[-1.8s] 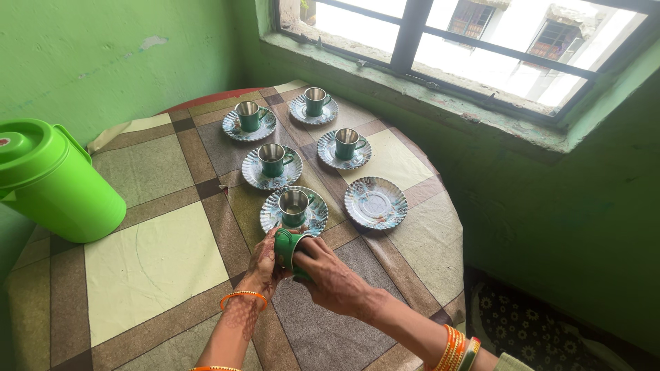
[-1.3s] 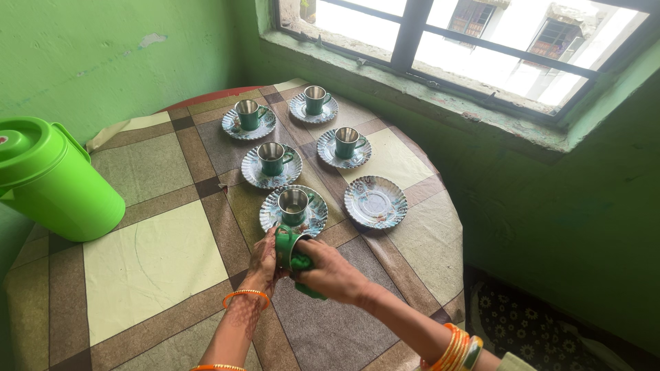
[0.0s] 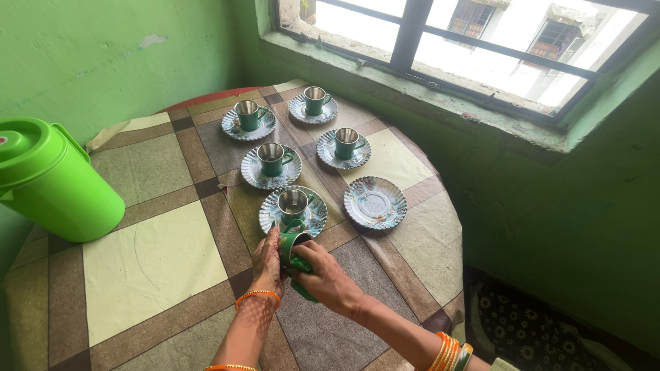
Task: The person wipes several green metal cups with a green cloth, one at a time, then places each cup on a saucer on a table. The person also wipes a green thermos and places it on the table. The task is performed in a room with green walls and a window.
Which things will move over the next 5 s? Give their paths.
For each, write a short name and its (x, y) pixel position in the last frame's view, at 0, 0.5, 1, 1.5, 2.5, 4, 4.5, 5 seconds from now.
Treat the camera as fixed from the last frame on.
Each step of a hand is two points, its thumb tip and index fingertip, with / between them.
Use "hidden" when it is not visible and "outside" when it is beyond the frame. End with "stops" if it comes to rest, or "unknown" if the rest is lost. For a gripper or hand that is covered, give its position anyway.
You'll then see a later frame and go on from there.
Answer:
green metal cup: (294, 249) (299, 250) (296, 250) (298, 249) (301, 244) (298, 240) stops
green cloth: (302, 277) (309, 281) (307, 281) (301, 271) (308, 269) (307, 262) (309, 264) (310, 270)
left hand: (271, 226)/(283, 233) (288, 228)/(285, 232) (283, 225)/(286, 232) (286, 224)/(286, 227) (285, 220)/(293, 227) (284, 221)/(297, 223) (280, 219)/(295, 222) (279, 219)/(295, 220)
right hand: (291, 276)/(282, 257) (294, 270)/(286, 260) (296, 274)/(289, 259) (296, 277)/(290, 258) (301, 269)/(294, 253) (304, 269)/(296, 247) (299, 265)/(297, 247) (298, 259)/(290, 241)

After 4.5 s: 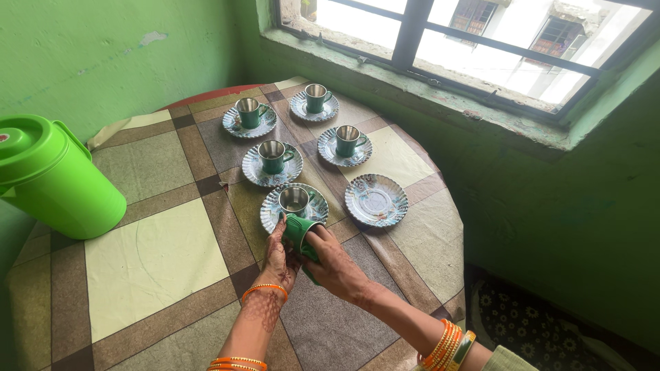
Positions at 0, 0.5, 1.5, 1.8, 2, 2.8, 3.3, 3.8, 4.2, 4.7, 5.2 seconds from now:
green metal cup: (301, 234) (300, 233) (298, 258) (326, 289) (319, 281) (312, 272) stops
green cloth: (309, 261) (310, 267) (341, 265) (349, 261) (331, 256) (315, 262) (319, 270) (332, 279) (332, 277) (319, 281) (322, 281)
left hand: (280, 216)/(296, 219) (279, 216)/(295, 217) (290, 243)/(292, 217) (313, 282)/(310, 279) (304, 275)/(305, 274) (302, 284)/(308, 274) (305, 281)/(310, 269) (304, 280)/(311, 268) (306, 280)/(311, 267) (309, 271)/(310, 269) (310, 272)/(312, 270)
right hand: (300, 262)/(297, 244) (298, 256)/(290, 238) (319, 258)/(308, 251) (330, 257)/(326, 255) (323, 260)/(320, 258) (324, 281)/(306, 266) (324, 266)/(312, 258) (328, 265)/(322, 260) (333, 264)/(326, 258) (319, 275)/(312, 261) (322, 272)/(317, 261)

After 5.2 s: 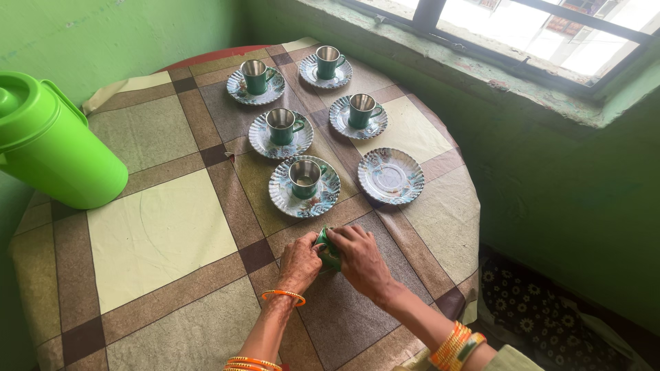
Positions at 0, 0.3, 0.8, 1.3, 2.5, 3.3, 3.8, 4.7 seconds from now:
green cloth: (333, 257) (347, 258) (349, 264) (331, 252) (362, 262) (335, 247) (344, 262) (337, 263)
left hand: (320, 247)/(322, 245) (318, 247)/(322, 243) (316, 250)/(323, 245) (317, 246)/(319, 245) (322, 252)/(330, 241) (315, 242)/(322, 237) (314, 243)/(321, 240) (313, 262)/(318, 257)
right hand: (333, 248)/(328, 237) (342, 236)/(332, 232) (351, 243)/(337, 237) (331, 250)/(325, 234) (353, 236)/(338, 229) (335, 252)/(323, 235) (337, 246)/(326, 233) (330, 251)/(320, 244)

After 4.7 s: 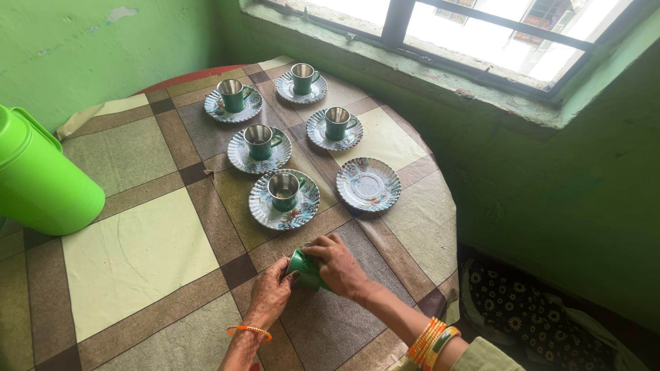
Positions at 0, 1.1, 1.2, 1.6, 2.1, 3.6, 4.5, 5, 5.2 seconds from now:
green metal cup: (303, 269) (307, 269) (307, 269) (301, 255) (293, 249) (304, 249) (284, 255) (292, 261) (290, 260)
green cloth: (319, 272) (329, 276) (329, 278) (330, 276) (328, 277) (331, 271) (336, 248) (293, 254) (295, 264)
left hand: (295, 274)/(299, 268) (291, 273)/(295, 263) (290, 273)/(296, 262) (293, 258)/(293, 251) (285, 252)/(286, 245) (293, 251)/(296, 243) (286, 276)/(291, 259) (290, 279)/(282, 261) (305, 280)/(270, 235)
right hand: (310, 261)/(301, 254) (315, 251)/(308, 246) (318, 249)/(312, 247) (329, 254)/(319, 238) (321, 256)/(310, 248) (332, 253)/(318, 247) (341, 228)/(331, 233) (297, 265)/(280, 242) (303, 277)/(289, 254)

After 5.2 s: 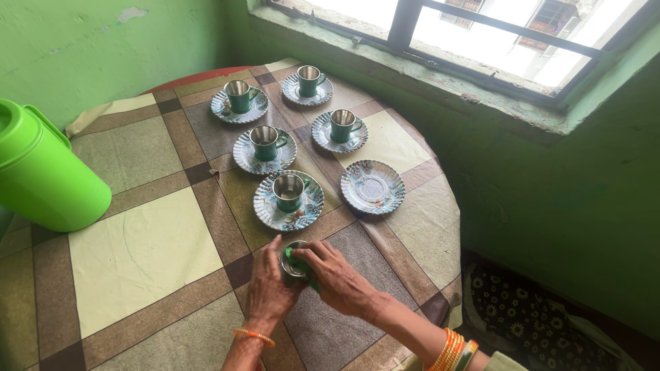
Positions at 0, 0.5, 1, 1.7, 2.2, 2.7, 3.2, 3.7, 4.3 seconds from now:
green metal cup: (296, 260) (312, 254) (315, 251) (309, 259) (318, 250) (313, 255) (316, 253) (313, 258) (294, 201)
green cloth: (301, 264) hidden hidden hidden (336, 287) (335, 290) (335, 293) (336, 283) (337, 272)
left hand: (311, 280)/(277, 234) (312, 264)/(311, 233) (314, 275)/(308, 216) (296, 274)/(304, 245) (314, 278)/(309, 229) (306, 271)/(313, 235) (316, 270)/(319, 230) (313, 276)/(315, 237) (306, 218)/(282, 183)
right hand: (309, 277)/(296, 254) (323, 284)/(299, 271) (324, 272)/(311, 267) (321, 279)/(306, 270) (321, 269)/(314, 260) (330, 273)/(318, 268) (320, 275)/(312, 264) (325, 277)/(307, 274) (299, 221)/(299, 205)

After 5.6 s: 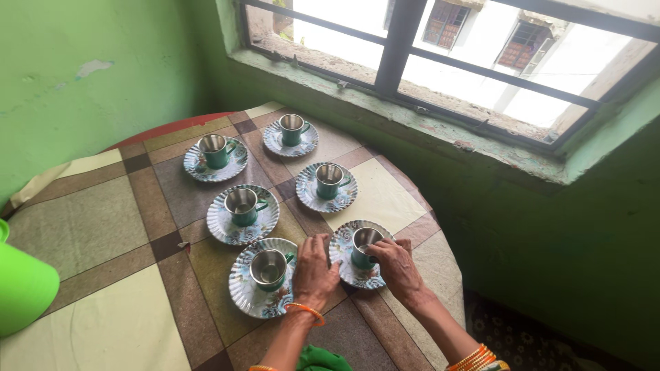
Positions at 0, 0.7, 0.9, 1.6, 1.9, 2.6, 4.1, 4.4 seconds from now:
green cloth: (323, 361) (323, 361) (323, 361) (323, 361) (304, 356) (146, 286) outside (164, 324)
green thermos: (19, 283) (19, 283) outside (139, 309) (181, 341) (175, 354) outside outside
left hand: (338, 263)/(323, 236) (40, 252)/outside outside (125, 322)/(72, 301) (133, 354)/(82, 343) (107, 334)/(82, 350) (91, 337)/(55, 363) (84, 362)/outside
right hand: (370, 254)/(365, 254) (101, 287)/(74, 238) (20, 311)/outside outside/(285, 343) (315, 368)/(285, 364) (141, 294)/(132, 288) outside (149, 317)/(145, 314)

